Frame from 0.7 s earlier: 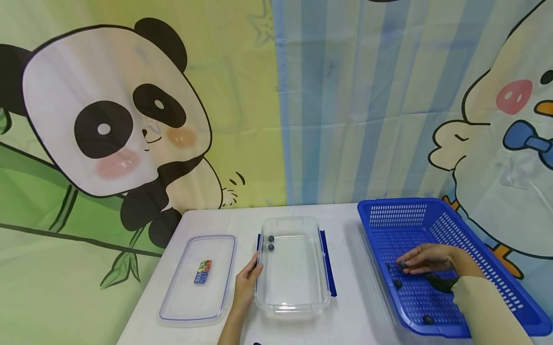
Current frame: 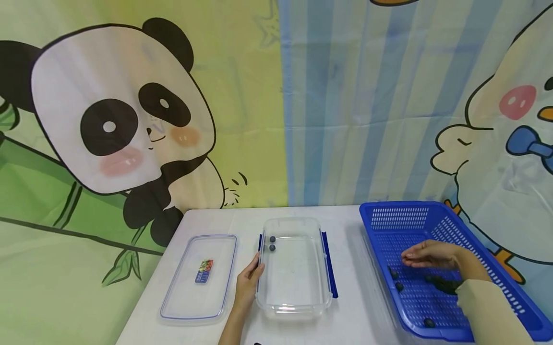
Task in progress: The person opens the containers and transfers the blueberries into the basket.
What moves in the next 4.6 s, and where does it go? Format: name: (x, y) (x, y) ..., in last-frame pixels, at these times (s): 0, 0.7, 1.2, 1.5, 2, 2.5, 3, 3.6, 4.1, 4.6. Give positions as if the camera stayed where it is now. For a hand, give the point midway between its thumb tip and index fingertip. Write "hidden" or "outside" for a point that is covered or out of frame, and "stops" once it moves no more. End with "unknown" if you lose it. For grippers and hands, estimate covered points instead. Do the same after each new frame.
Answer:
dark blueberry: (272, 248) (272, 248) (272, 248) (272, 248) (272, 248) (272, 244) (272, 247) (272, 242) (313, 233) (392, 238)
right hand: (406, 259) (335, 221) (282, 239) (272, 249) (274, 248) (272, 244) (269, 246) (272, 241) (313, 231) (391, 238)

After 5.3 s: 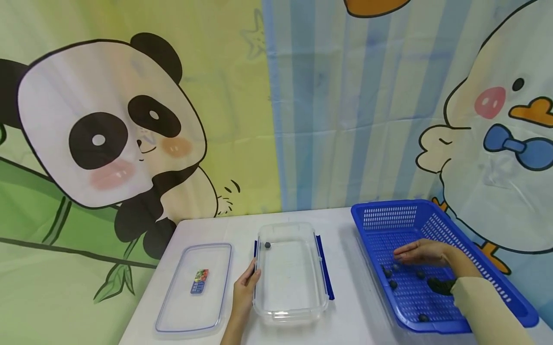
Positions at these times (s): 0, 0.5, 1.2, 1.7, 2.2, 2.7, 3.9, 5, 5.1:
dark blueberry: (268, 245) (268, 245) (268, 245) (268, 245) (268, 245) (267, 245) (304, 237) (396, 253) (398, 254)
right hand: (400, 257) (385, 241) (286, 228) (268, 237) (270, 242) (265, 245) (302, 236) (398, 252) (399, 255)

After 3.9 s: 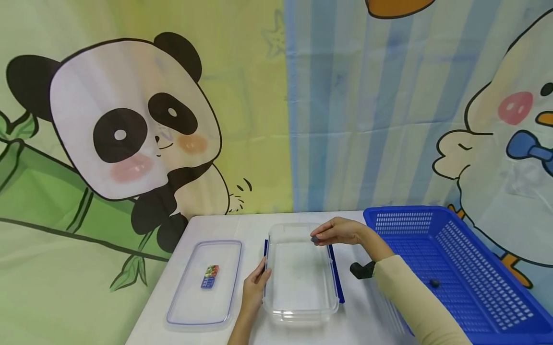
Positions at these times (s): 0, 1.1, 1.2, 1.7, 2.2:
dark blueberry: (314, 239) (409, 259) (411, 261) (412, 271) (408, 279)
right hand: (313, 237) (411, 259) (412, 262) (414, 268) (415, 263)

